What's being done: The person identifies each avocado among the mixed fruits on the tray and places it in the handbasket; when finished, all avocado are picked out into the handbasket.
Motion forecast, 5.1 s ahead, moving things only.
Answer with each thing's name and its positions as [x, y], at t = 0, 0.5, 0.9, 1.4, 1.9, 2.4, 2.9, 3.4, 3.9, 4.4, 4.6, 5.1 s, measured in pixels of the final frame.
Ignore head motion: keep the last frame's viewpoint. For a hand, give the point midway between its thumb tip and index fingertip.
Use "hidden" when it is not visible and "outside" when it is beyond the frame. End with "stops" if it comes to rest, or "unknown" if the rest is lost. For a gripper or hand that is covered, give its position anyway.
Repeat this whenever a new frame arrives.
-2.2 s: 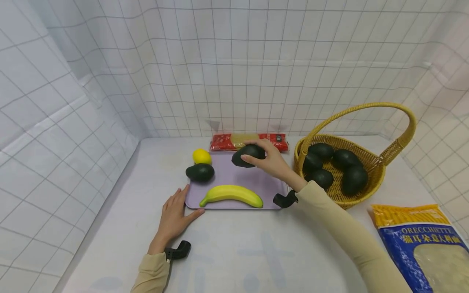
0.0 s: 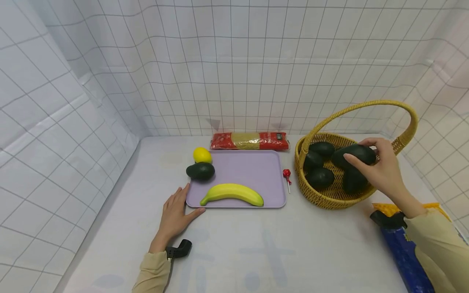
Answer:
dark green avocado: [355, 157] [350, 156] [344, 155] [336, 154] [334, 156] stops
right hand: [346, 152] [338, 152] [328, 155] [319, 157] [318, 158] [320, 158] [323, 156] [323, 154] [310, 160] [285, 179] [273, 184] [241, 184]

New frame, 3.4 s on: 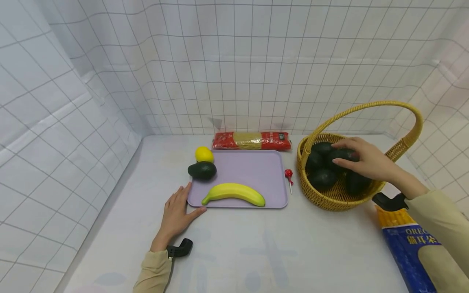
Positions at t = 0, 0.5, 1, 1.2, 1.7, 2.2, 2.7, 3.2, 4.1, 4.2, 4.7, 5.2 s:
right hand: [325, 155] [312, 161] [286, 179] [275, 184] [242, 184] [205, 176] [192, 174] [190, 173] [188, 172] [188, 173] [187, 178] [189, 173]

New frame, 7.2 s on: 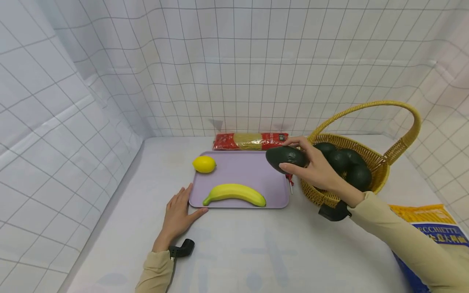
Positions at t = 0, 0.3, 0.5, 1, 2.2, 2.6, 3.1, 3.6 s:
dark green avocado: [287, 159] [313, 161] [325, 162] [344, 162] [351, 176] [350, 179] [349, 184] hidden
right hand: [276, 156] [303, 156] [316, 157] [334, 157] [340, 173] [337, 175] [337, 180] unknown

